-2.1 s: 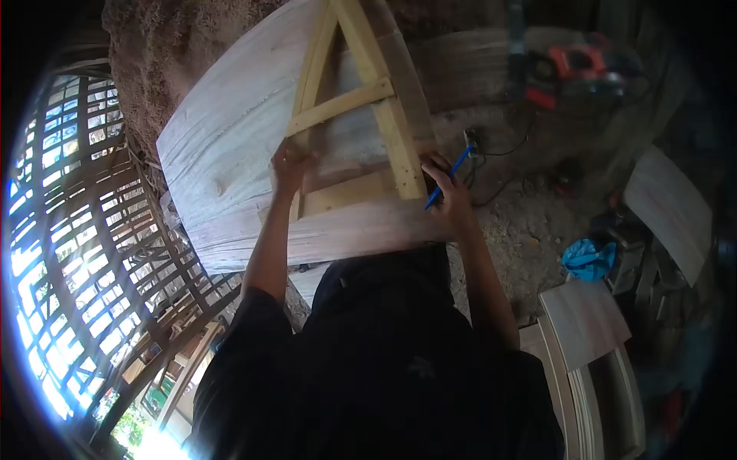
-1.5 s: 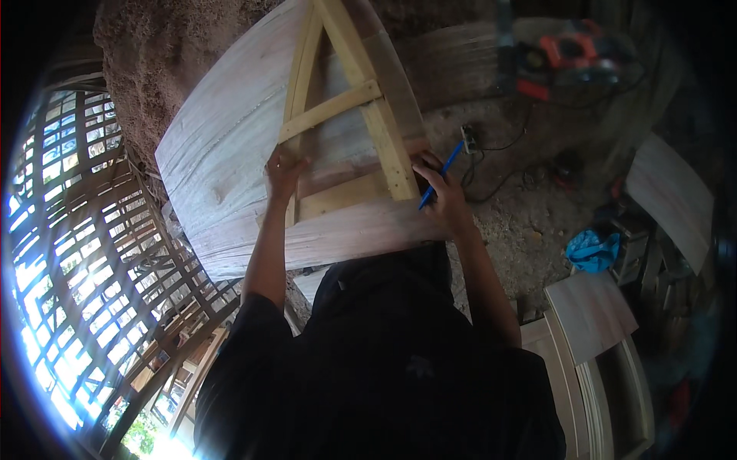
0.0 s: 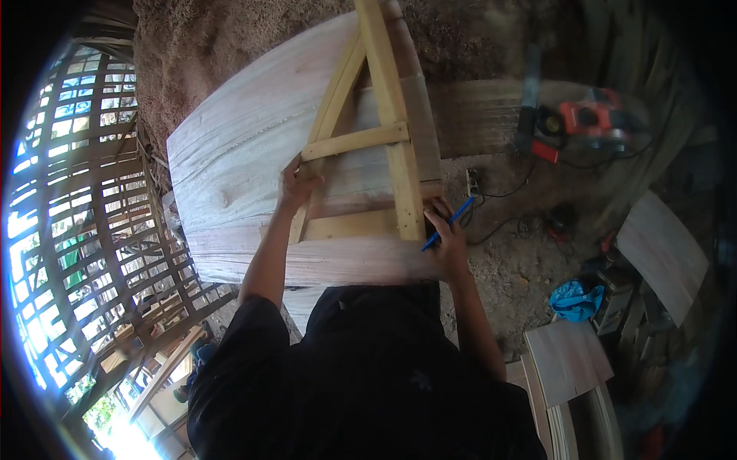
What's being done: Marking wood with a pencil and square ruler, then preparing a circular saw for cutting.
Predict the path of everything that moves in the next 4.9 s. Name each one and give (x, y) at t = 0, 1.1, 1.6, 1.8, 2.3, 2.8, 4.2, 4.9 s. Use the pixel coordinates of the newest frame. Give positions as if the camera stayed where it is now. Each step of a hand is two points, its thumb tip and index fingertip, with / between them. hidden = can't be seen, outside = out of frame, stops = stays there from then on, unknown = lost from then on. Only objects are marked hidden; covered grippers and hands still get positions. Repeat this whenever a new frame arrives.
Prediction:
wooden triangular square frame: (359, 139) (362, 175) (379, 232) (380, 216) stops
blue pen: (449, 223) (450, 263) (456, 306) (460, 291) (451, 294) (443, 290) stops
left hand: (321, 177)/(309, 153) (319, 213)/(306, 189) (340, 258)/(324, 237) (332, 242)/(317, 222) (343, 233)/(325, 217) stops
right hand: (428, 236)/(427, 210) (431, 277)/(430, 255) (434, 315)/(437, 299) (437, 299)/(441, 281) (433, 293)/(449, 272) (431, 282)/(440, 268) stops

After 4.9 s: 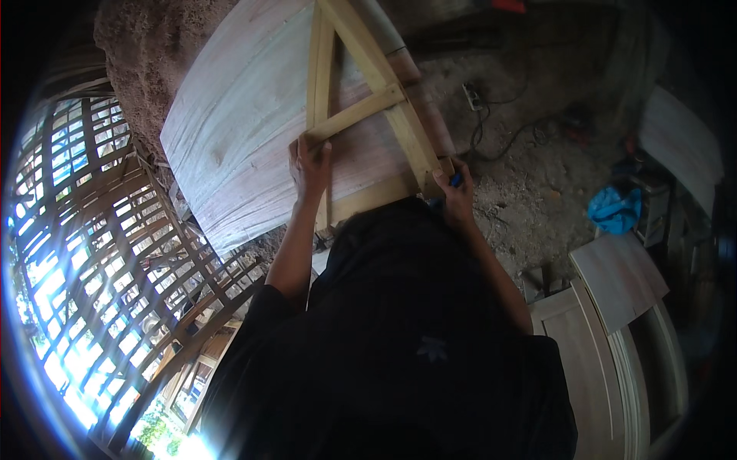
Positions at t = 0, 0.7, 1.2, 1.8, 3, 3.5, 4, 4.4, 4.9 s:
left hand: (327, 145)/(305, 131) (329, 146)/(306, 132) (329, 145)/(307, 132) (343, 69)/(314, 47) (341, 63)/(313, 37) stops

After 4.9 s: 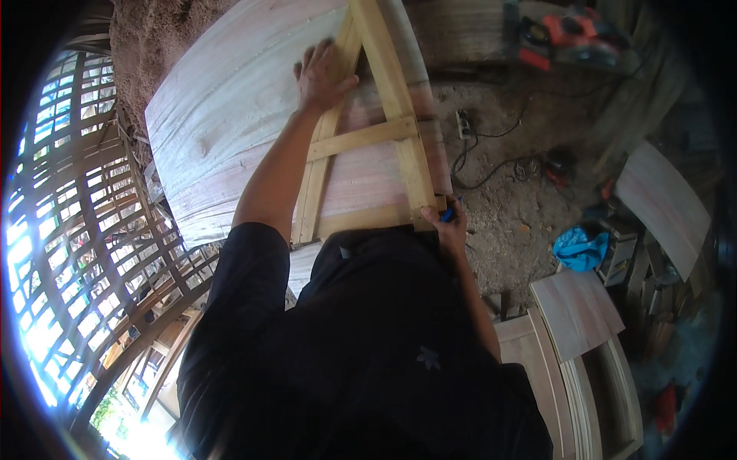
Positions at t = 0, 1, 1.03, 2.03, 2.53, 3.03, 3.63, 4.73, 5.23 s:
wooden triangular square frame: (366, 136) (363, 137) (363, 138) (374, 122) (374, 107) (377, 107) (376, 113) (373, 120) (295, 145)
blue pen: (447, 214) (445, 217) (445, 217) (501, 42) outside outside outside (513, 216) (551, 213)
left hand: (354, 80)/(334, 45) (351, 85)/(333, 45) (351, 85)/(333, 45) (362, 86)/(335, 50) (357, 96)/(335, 57) (357, 99)/(336, 60) (363, 94)/(335, 56) (348, 115)/(320, 99) (266, 138)/(250, 132)
right hand: (425, 209)/(436, 195) (424, 210)/(435, 198) (424, 210)/(435, 198) (510, 43)/(505, 31) outside outside outside (509, 211)/(503, 206) (551, 207)/(542, 199)

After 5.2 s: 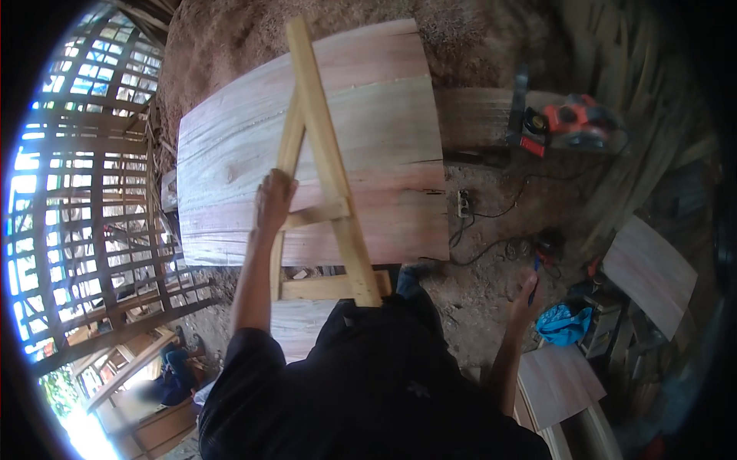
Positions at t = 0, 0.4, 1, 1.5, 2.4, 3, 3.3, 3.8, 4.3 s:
wooden triangular square frame: (317, 195) (259, 166) (251, 159) (234, 144) stops
blue pen: (534, 282) (536, 175) (537, 134) (412, 50) (531, 191) (521, 187) (519, 173) (489, 89) (480, 75)
steel try square with red handle: (518, 113) (518, 113) (523, 108) (404, 37) (410, 63) stops
left hand: (294, 182)/(280, 173) (243, 152)/(233, 147) (233, 145)/(220, 134) (384, 91)/(379, 44) (392, 23)/(391, 25) stops
right hand: (534, 276)/(527, 269) (527, 163)/(532, 153) (522, 163)/(521, 140) (358, 72)/(395, 52) (528, 180)/(537, 176) (516, 181)/(526, 176) (518, 157)/(529, 156) (496, 95)/(501, 86) (489, 73)/(487, 71)

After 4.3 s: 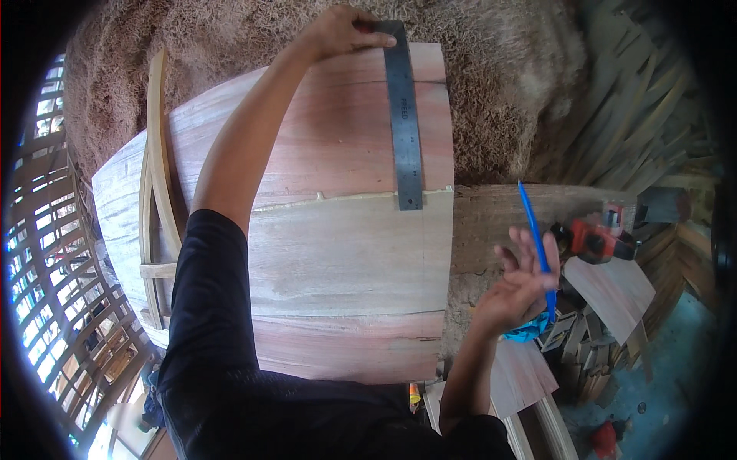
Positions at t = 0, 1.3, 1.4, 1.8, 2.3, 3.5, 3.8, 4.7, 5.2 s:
blue pen: (540, 251) (435, 75) (438, 72) (485, 141) (522, 339) (535, 277) (526, 191) (481, 194) (491, 165)
steel try square with red handle: (402, 109) (405, 109) (406, 110) (406, 110) (267, 142) (546, 268) (514, 177) (510, 192) (525, 191)
left hand: (394, 42)/(374, 25) (393, 42)/(379, 22) (393, 42)/(380, 22) (395, 44)/(382, 24) (184, 123)/(197, 121) (350, 420)/(311, 421) (350, 413)/(314, 416) (375, 396)/(340, 395) (381, 396)/(350, 396)
right hand: (558, 278)/(549, 232) (418, 61)/(419, 48) (420, 62)/(420, 50) (458, 125)/(453, 111) (521, 336)/(523, 311) (531, 286)/(535, 274) (524, 196)/(524, 182) (487, 202)/(479, 186) (503, 195)/(482, 179)

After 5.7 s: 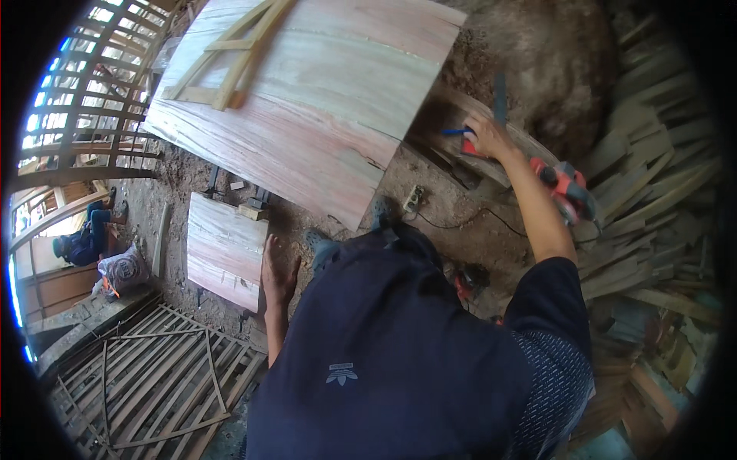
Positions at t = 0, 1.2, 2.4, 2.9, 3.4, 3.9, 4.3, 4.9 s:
chisel with blue handle: hidden hidden (475, 393) (475, 393) (464, 388) (454, 366) (471, 254) (478, 81)
left hand: (298, 258)/(272, 235) (296, 251)/(285, 238) (331, 243)/(327, 239) (375, 313)/(368, 297) (391, 328)/(384, 315) (325, 328)/(319, 320) (285, 292)/(282, 286) (304, 195)/(318, 196)
right hand: (471, 131)/(465, 121) (441, 168)/(441, 171) (352, 357)/(348, 345) (439, 380)/(436, 379) (451, 381)/(449, 384) (463, 363)/(462, 356) (478, 276)/(467, 271) (493, 98)/(494, 89)

